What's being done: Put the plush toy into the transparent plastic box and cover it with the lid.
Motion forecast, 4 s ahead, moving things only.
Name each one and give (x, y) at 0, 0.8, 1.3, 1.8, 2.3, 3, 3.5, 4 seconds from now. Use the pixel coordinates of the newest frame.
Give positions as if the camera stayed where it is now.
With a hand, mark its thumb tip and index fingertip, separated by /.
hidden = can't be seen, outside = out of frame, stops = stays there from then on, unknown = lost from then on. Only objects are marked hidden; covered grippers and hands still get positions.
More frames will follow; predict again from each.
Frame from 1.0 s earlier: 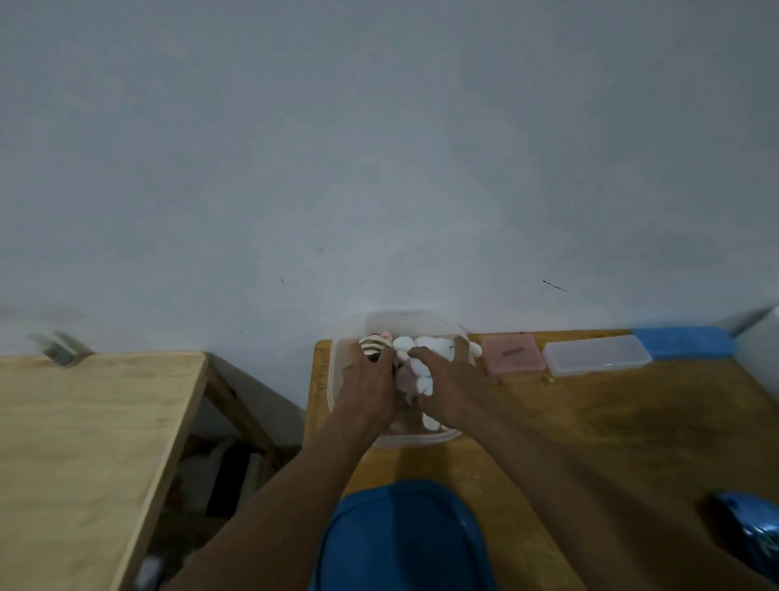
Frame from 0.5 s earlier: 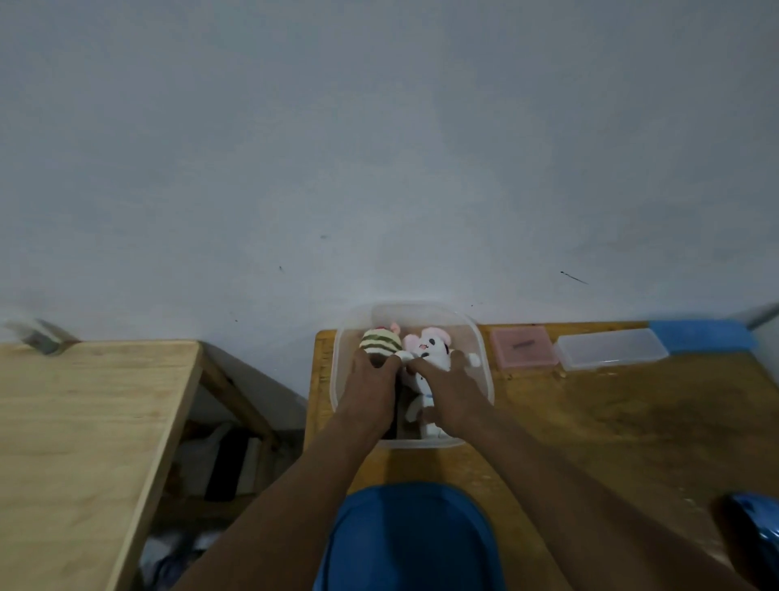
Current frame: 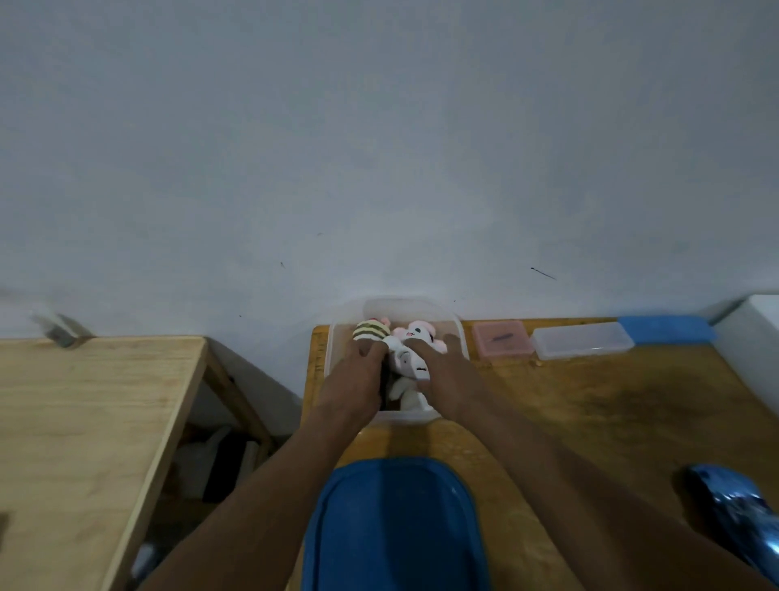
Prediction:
blue plastic lid: (394, 536) (392, 546) (397, 519) (397, 397) (399, 353) (397, 358) stops
white plush toy: (411, 369) (422, 386) (422, 386) hidden hidden hidden hidden hidden
black and striped plush toy: (374, 341) (374, 376) (374, 376) hidden hidden hidden hidden hidden
left hand: (378, 380)/(384, 347) outside/(338, 542) outside/(308, 515) (341, 470)/(306, 385) (359, 392)/(335, 342) (360, 391)/(333, 330) (362, 393)/(337, 332) (359, 403)/(338, 332)
right hand: (424, 379)/(406, 335) outside/(463, 528) (467, 568)/(485, 512) (480, 433)/(483, 381) (471, 352)/(466, 350) (453, 353)/(458, 326) (429, 383)/(445, 343) (432, 402)/(442, 337)

